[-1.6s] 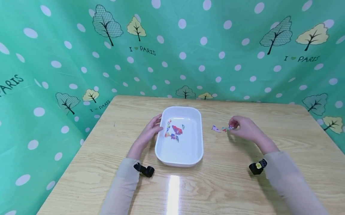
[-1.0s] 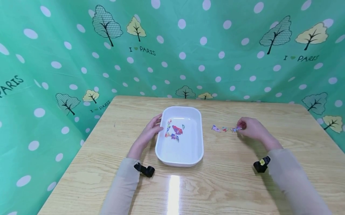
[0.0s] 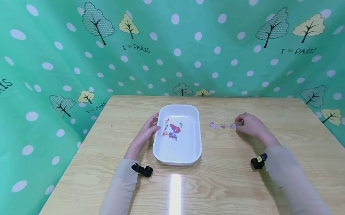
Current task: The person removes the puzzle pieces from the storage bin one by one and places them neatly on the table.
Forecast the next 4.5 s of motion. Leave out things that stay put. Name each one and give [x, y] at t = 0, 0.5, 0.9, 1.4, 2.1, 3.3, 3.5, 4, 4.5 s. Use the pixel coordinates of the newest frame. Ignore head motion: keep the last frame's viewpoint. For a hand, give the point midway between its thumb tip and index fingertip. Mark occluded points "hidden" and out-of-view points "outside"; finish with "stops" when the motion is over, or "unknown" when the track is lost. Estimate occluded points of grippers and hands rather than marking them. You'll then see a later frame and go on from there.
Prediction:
long purple puzzle piece: [172, 136] [172, 136] [172, 136] [172, 136] [172, 136] [178, 131] [181, 128] [191, 120] [205, 117]
right hand: [236, 125] [215, 122] [191, 124] [174, 134] [170, 139] [176, 134] [180, 129] [190, 122] [204, 119]

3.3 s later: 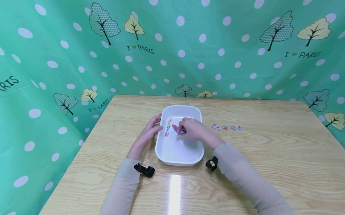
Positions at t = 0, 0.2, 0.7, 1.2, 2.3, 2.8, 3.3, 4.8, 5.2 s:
long purple puzzle piece: [181, 132] [184, 128] [194, 121] [208, 119] [238, 121] [245, 125] [250, 127] hidden [253, 128]
right hand: [179, 135] [183, 130] [193, 123] [207, 120] [238, 122] [245, 126] [251, 128] [238, 121] [219, 118]

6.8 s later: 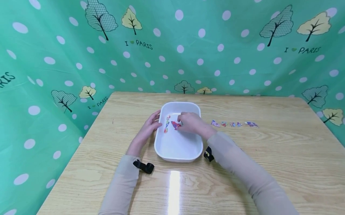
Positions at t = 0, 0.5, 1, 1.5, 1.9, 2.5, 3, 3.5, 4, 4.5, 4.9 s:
large red puzzle piece: [176, 125] [175, 125] [175, 126] [178, 122] [182, 119] [193, 116] [207, 115] [214, 121] [216, 127] [217, 130] [217, 131]
right hand: [176, 127] [175, 130] [175, 129] [178, 124] [183, 121] [194, 118] [206, 117] [214, 123] [217, 130] [218, 133] [218, 133]

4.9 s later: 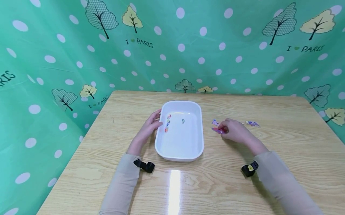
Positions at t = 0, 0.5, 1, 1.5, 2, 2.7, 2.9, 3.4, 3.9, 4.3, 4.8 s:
right hand: [220, 133] [216, 128] [207, 118] [193, 116] [183, 120] [183, 123] [182, 123] [180, 125] [181, 127] [180, 124] [188, 121]

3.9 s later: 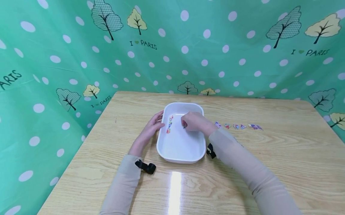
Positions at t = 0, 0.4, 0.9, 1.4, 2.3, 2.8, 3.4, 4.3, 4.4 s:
small teal puzzle piece: [185, 123] [185, 123] [192, 121] [200, 118] [224, 124] [231, 129] [233, 132] stops
right hand: [183, 128] [183, 126] [190, 122] [199, 119] [223, 125] [230, 130] [233, 134] [220, 124] [216, 122]

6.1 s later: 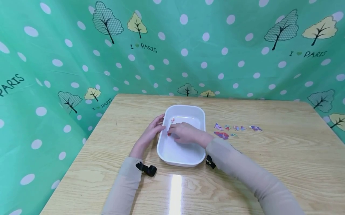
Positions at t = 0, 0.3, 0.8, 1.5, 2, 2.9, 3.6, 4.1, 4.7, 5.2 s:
small orange puzzle piece: [169, 134] [171, 135] [174, 138] [177, 137] [184, 132] [199, 126] [216, 125] [223, 128] [238, 133] [242, 134]
right hand: [169, 138] [169, 138] [172, 141] [176, 139] [182, 134] [198, 128] [214, 128] [225, 130] [238, 135] [242, 136]

